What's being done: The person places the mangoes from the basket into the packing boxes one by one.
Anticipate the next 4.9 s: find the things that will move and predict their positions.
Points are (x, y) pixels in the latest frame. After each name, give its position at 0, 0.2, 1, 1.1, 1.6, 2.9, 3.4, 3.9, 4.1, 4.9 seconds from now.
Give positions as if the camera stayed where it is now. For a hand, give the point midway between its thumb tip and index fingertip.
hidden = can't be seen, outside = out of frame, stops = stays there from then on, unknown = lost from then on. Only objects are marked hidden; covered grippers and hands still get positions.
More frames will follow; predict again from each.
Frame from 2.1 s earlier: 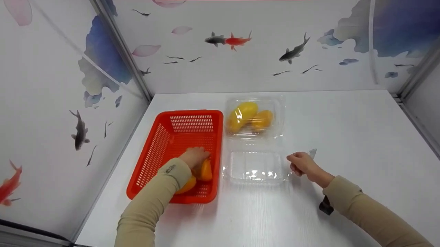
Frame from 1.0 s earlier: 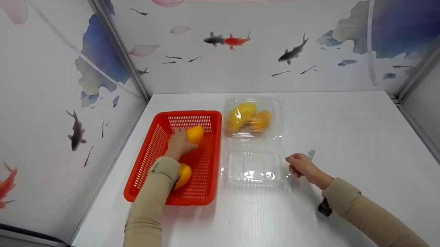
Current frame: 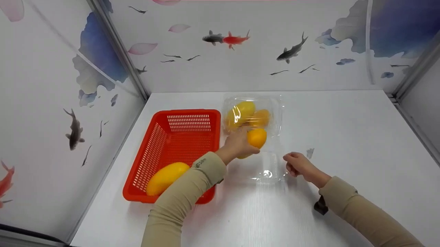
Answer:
small orange mango: (253, 141) (262, 155) (267, 166) stops
large yellow mango: (168, 178) (168, 178) (168, 178) (168, 178) (168, 178) hidden hidden hidden (192, 161) (233, 129)
left hand: (257, 141) (265, 152) (272, 165) (272, 165) (274, 148) unknown

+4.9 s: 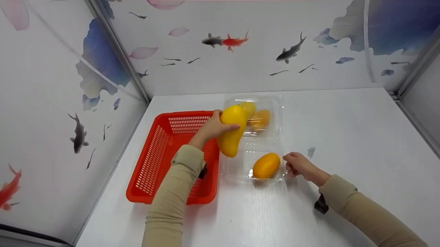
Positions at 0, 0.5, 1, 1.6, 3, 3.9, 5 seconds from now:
small orange mango: (266, 166) (266, 166) (266, 166) (266, 166) (293, 166) stops
large yellow mango: (232, 130) (247, 148) (247, 156) (246, 158) (268, 159) stops
clear plastic clamshell box: (254, 163) (254, 163) (254, 163) (254, 163) (279, 161) stops
left hand: (235, 121) (256, 139) (252, 154) (251, 157) (248, 153) (248, 152) (248, 167)
right hand: (286, 160) (286, 160) (286, 160) (287, 160) (312, 156) (315, 121) (320, 173)

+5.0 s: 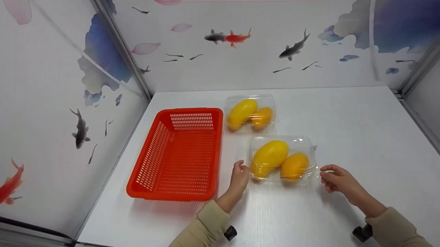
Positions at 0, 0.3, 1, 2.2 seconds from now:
small orange mango: (294, 167) (294, 167) (294, 164) (269, 150)
large yellow mango: (269, 158) (269, 158) (268, 157) (246, 144)
clear plastic clamshell box: (282, 159) (282, 159) (281, 158) (257, 144)
left hand: (249, 164) (253, 171) (254, 170) (233, 160)
right hand: (321, 172) (318, 175) (313, 173) (289, 157)

